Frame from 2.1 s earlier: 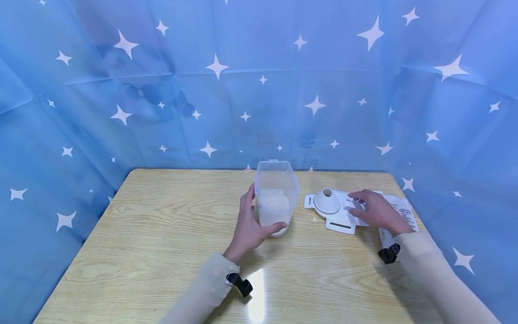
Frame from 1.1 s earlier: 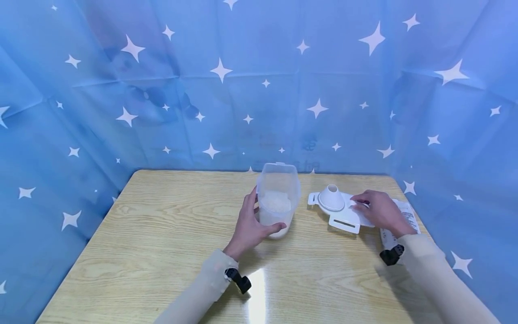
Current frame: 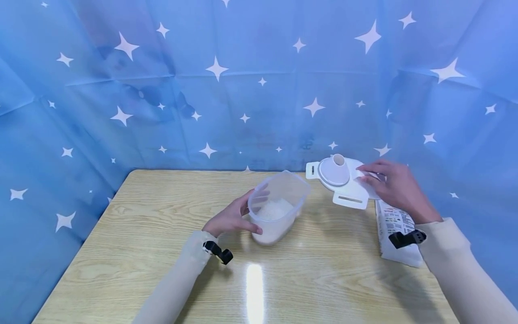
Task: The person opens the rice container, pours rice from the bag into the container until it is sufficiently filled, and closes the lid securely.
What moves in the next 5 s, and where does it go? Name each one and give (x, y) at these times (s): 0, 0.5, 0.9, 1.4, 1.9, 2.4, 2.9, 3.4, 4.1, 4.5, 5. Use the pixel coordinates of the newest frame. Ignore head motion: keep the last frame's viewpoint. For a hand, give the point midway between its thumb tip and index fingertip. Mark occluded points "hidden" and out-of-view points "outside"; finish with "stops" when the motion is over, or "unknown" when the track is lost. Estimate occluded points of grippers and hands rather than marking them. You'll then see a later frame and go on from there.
white container lid with spout: (345, 179) (335, 173) (319, 173) (301, 179) (289, 183) (280, 191) stops
left hand: (271, 208) (270, 204) (271, 202) (271, 205) (268, 205) (264, 207) (263, 209) (263, 209) (263, 210) (262, 208) (255, 198)
right hand: (367, 175) (356, 168) (340, 165) (320, 170) (307, 175) (298, 182) (294, 184) (293, 184) (294, 186) (295, 185) (307, 186)

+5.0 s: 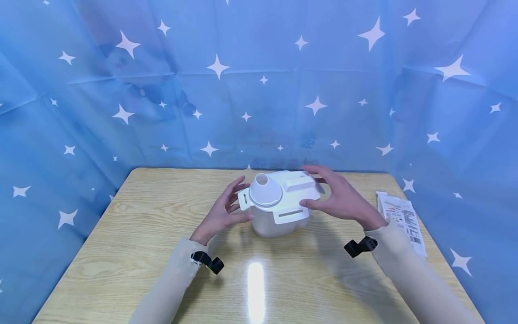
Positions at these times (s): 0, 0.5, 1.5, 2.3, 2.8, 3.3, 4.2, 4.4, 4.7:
left hand: (256, 197) (271, 200) (274, 196) (273, 195) (273, 195) (256, 183) (254, 189) stops
right hand: (308, 186) (307, 194) (304, 195) (304, 195) (304, 195) (319, 180) (322, 183) stops

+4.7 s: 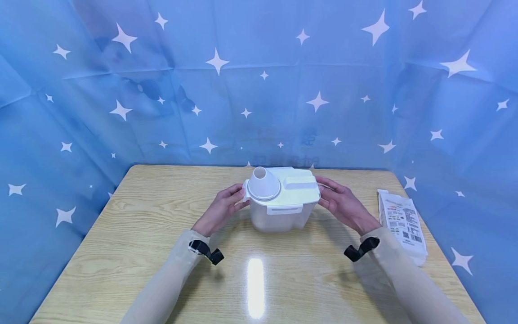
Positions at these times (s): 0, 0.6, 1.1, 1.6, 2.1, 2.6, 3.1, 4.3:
right hand: (323, 182) (319, 184) (320, 186) (319, 187) (319, 188) (321, 186) (318, 189) (311, 175)

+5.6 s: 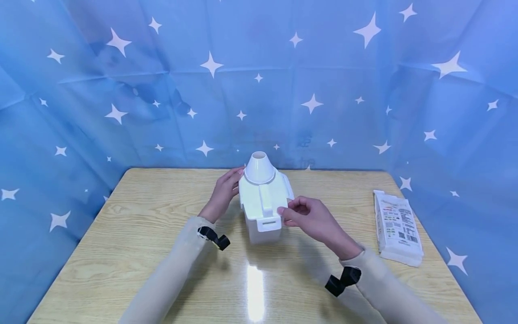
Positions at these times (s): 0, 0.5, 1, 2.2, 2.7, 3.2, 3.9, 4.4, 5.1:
white container lid with spout: (265, 191) (263, 188) (262, 188) (266, 183) stops
left hand: (249, 169) (255, 165) (247, 176) (259, 202) (257, 197) (258, 198) (257, 198) (257, 197) (262, 197)
right hand: (289, 210) (283, 211) (285, 212) (284, 205) (282, 204) (280, 204) (277, 205) (278, 204) (296, 196)

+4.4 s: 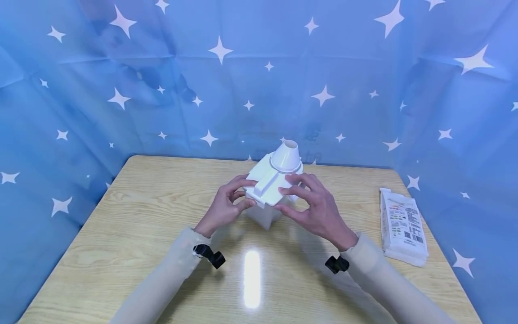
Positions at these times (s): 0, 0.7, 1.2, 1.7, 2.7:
right hand: (286, 200) (304, 193) (303, 190) stops

